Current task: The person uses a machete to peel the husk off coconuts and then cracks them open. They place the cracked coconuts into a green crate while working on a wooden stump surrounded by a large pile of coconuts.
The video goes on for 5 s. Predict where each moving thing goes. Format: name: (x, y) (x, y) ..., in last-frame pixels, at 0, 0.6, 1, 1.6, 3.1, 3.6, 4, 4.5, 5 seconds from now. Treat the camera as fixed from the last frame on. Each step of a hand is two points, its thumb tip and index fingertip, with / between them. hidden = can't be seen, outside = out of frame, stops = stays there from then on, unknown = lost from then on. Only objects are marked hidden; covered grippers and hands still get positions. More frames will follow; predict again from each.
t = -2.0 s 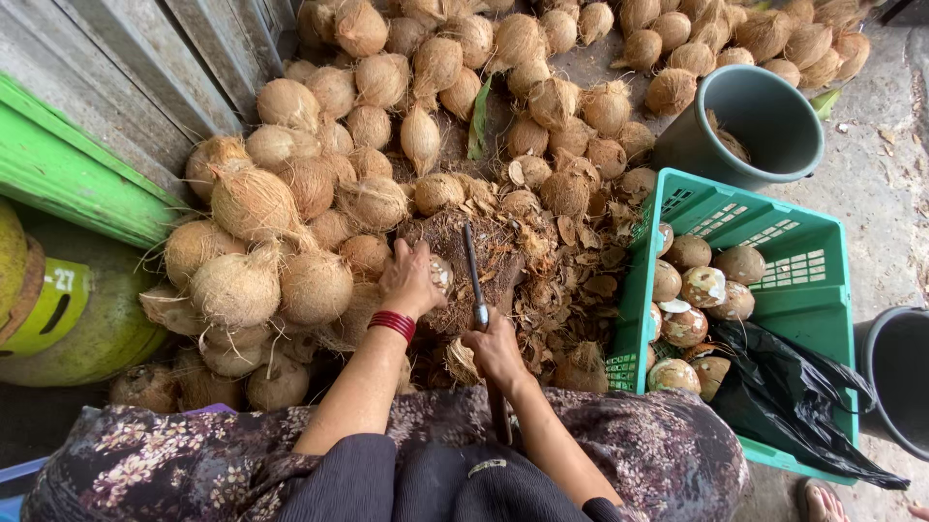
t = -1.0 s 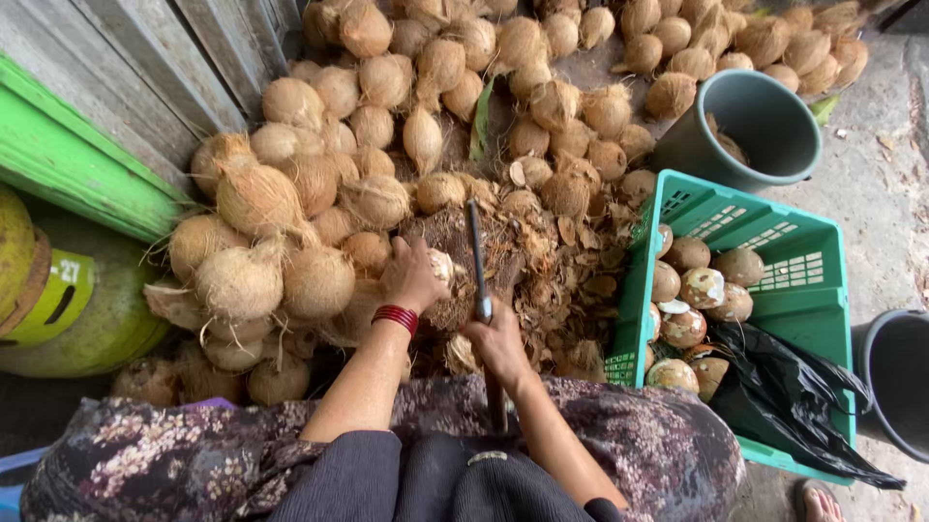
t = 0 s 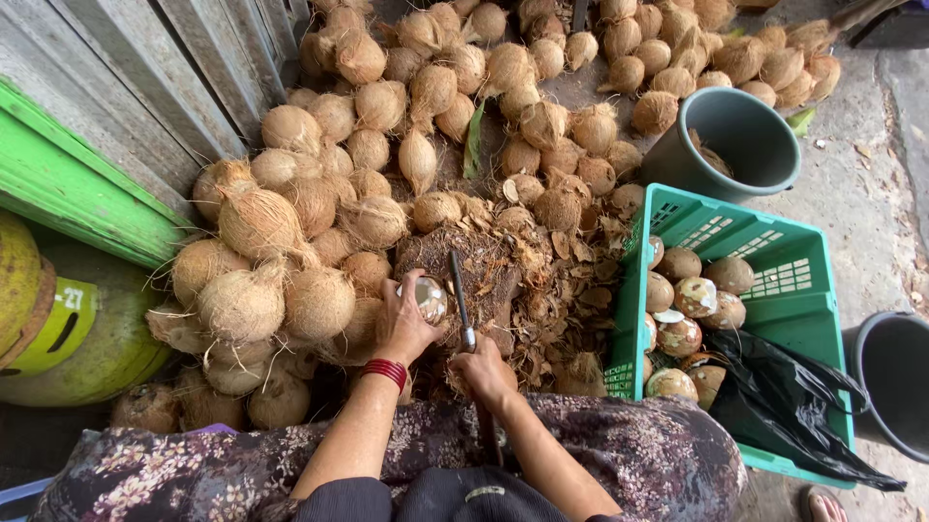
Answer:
machete with wooden handle: (469, 338) (467, 346) (463, 334) (474, 346) (481, 328) (491, 322) (471, 340) stops
left hand: (445, 329)/(421, 269) (433, 321)/(420, 267) (431, 320)/(418, 267) (436, 321)/(416, 268) (427, 317)/(424, 272) (433, 316)/(422, 278) stops
right hand: (455, 358)/(456, 352) (459, 372)/(462, 364) (464, 354)/(461, 352) (457, 366)/(462, 359) (464, 340)/(474, 343) (473, 338)/(479, 338) (456, 371)/(462, 363) (459, 349)/(461, 351) (463, 356)/(466, 353)

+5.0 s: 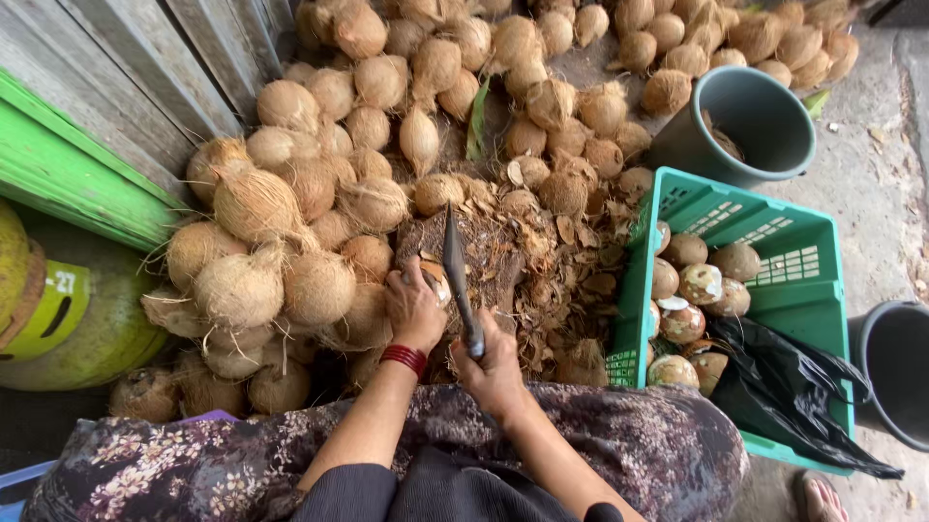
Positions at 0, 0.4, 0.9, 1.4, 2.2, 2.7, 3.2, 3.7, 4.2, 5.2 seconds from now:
right hand: (464, 351)/(467, 348) (463, 354)/(470, 351) (464, 358)/(463, 350) (460, 362)/(464, 354) (464, 358)/(466, 351) (468, 370)/(470, 366) (460, 369)/(461, 359) (456, 350)/(456, 359) (456, 347)/(461, 342) (463, 353)/(468, 347)

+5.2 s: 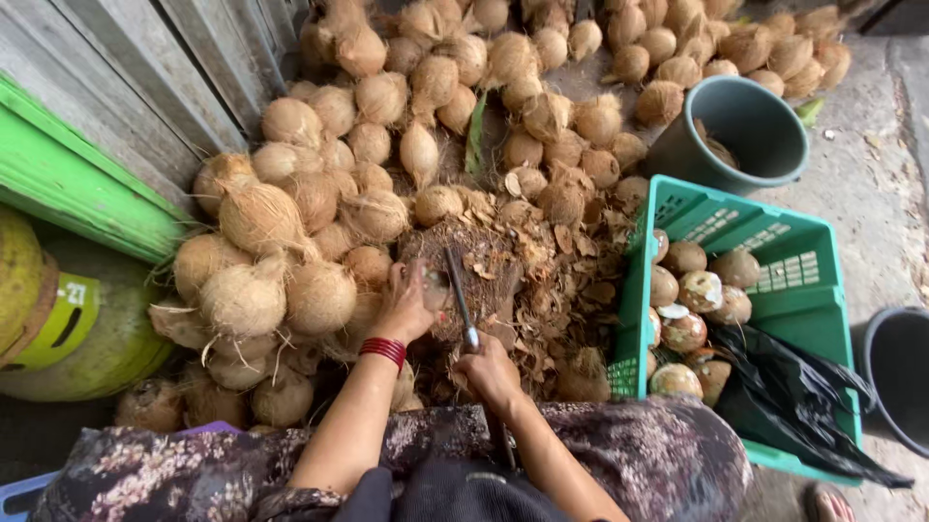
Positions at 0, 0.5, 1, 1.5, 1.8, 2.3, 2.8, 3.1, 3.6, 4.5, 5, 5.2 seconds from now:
machete with wooden handle: (472, 338) (460, 339) (473, 346) (471, 335) (468, 356) (459, 348) (465, 351) (468, 344) (456, 347) (455, 339) (461, 341) (457, 353)
partly shelled small coconut: (425, 289) (417, 280) (415, 298) (424, 303) (421, 310) (417, 293) (426, 290) (424, 287) (419, 298) stops
left hand: (437, 310)/(424, 266) (421, 316)/(427, 291) (439, 322)/(403, 277) (433, 332)/(421, 281) (436, 332)/(420, 276) (445, 320)/(417, 271) (435, 323)/(420, 269) (432, 326)/(421, 265) (436, 323)/(410, 275) (434, 325)/(413, 269) (426, 324)/(430, 283) (429, 326)/(420, 266)

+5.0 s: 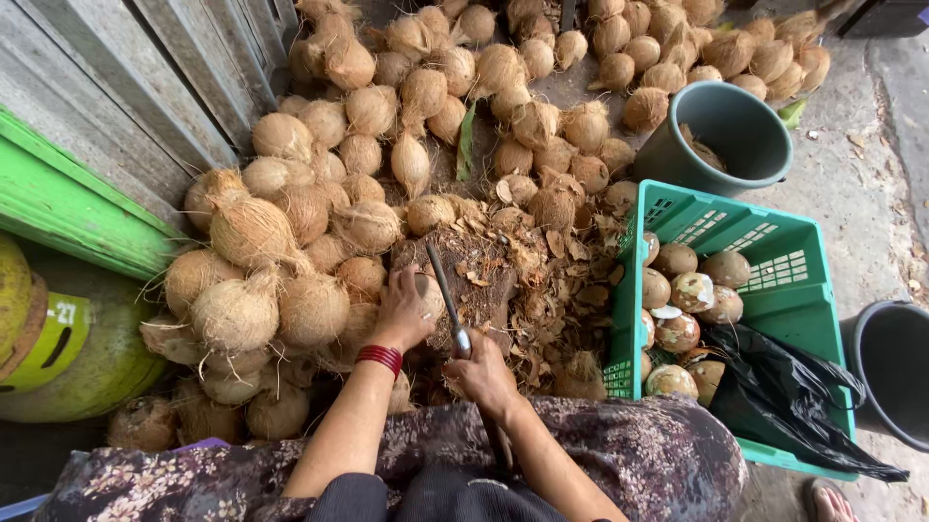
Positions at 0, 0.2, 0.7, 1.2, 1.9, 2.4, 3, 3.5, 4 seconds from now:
machete with wooden handle: (462, 341) (458, 353) (464, 346) (462, 332) (481, 326) (461, 347) (469, 346) (469, 339) (478, 337)
left hand: (426, 324)/(429, 284) (429, 327)/(418, 267) (433, 320)/(425, 272) (436, 329)/(423, 275) (429, 317)/(422, 264) (446, 299)/(420, 264) (431, 312)/(418, 274) stops
right hand: (452, 362)/(454, 353) (462, 367)/(456, 357) (454, 364)/(457, 359) (454, 360)/(463, 354) (465, 338)/(474, 338) (460, 362)/(463, 356) (455, 361)/(459, 355) (452, 361)/(460, 354) (458, 365)/(467, 358)

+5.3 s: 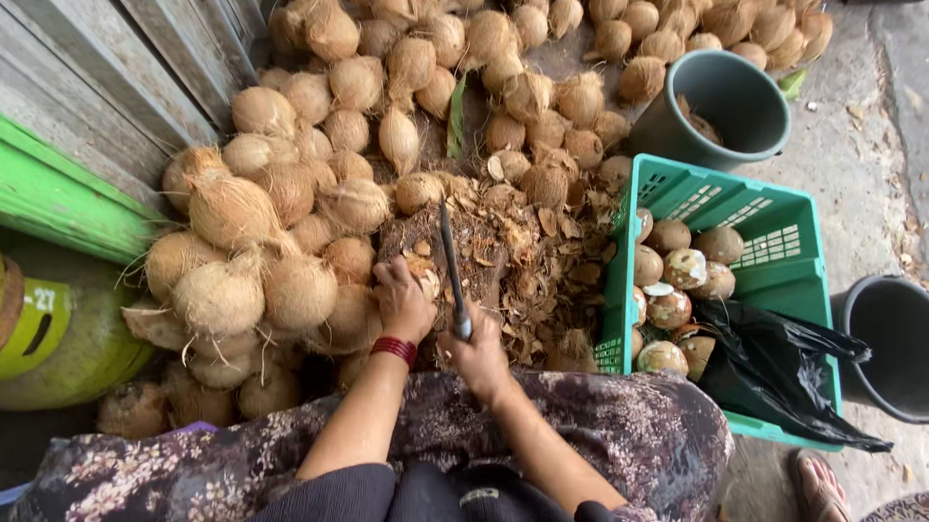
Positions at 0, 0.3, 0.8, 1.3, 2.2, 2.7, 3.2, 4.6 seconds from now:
machete with wooden handle: (463, 325) (451, 337) (452, 340) (458, 334) (454, 337) (452, 334) (457, 349) (456, 331)
left hand: (419, 307)/(406, 276) (416, 307)/(407, 268) (422, 310)/(398, 264) (418, 312)/(403, 270) (425, 326)/(392, 270) (434, 315)/(402, 255) (440, 307)/(403, 265) (426, 320)/(406, 255)
right hand: (445, 348)/(450, 339) (435, 360)/(439, 349) (441, 354)/(443, 348) (440, 354)/(449, 343) (444, 364)/(449, 357) (448, 356)/(446, 347) (449, 373)/(455, 344) (445, 360)/(449, 350)

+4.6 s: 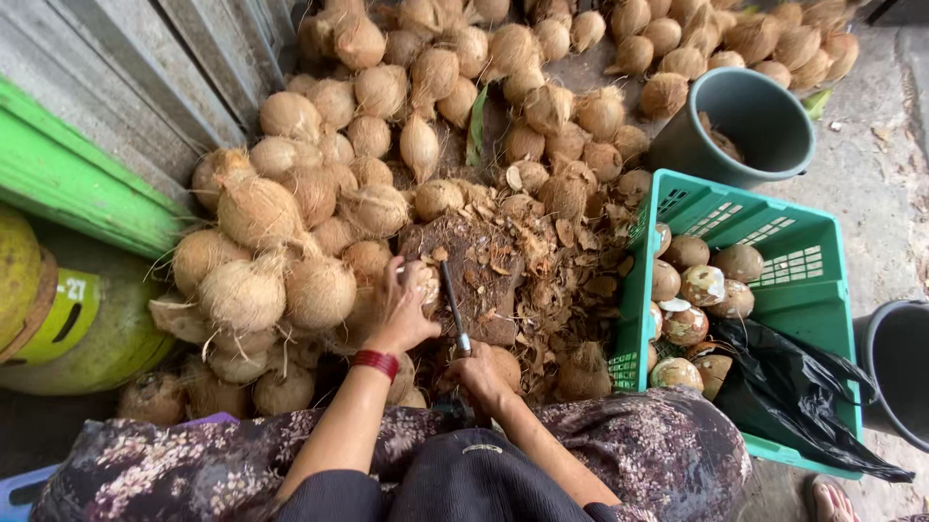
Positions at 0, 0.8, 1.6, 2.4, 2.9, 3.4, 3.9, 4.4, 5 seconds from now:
machete with wooden handle: (463, 344) (457, 342) (459, 346) (468, 344) (468, 329) (458, 313) stops
partly shelled small coconut: (418, 286) (417, 290) (421, 300) (419, 296) (415, 315) (399, 302) (480, 334) (712, 309) (703, 301)
left hand: (434, 330)/(416, 265) (433, 333)/(418, 267) (442, 323)/(417, 276) (431, 327)/(412, 279) (436, 344)/(406, 290) (415, 288)/(392, 277) (502, 350)/(503, 294) (408, 295)/(389, 273) (424, 286)/(415, 281)
right hand: (450, 372)/(456, 362) (452, 352)/(454, 349) (442, 370)/(449, 363) (451, 368)/(456, 360) (468, 357)/(473, 337) (433, 360)/(437, 314) (503, 301)/(468, 293) (550, 286)/(554, 282) (451, 326)/(450, 290)

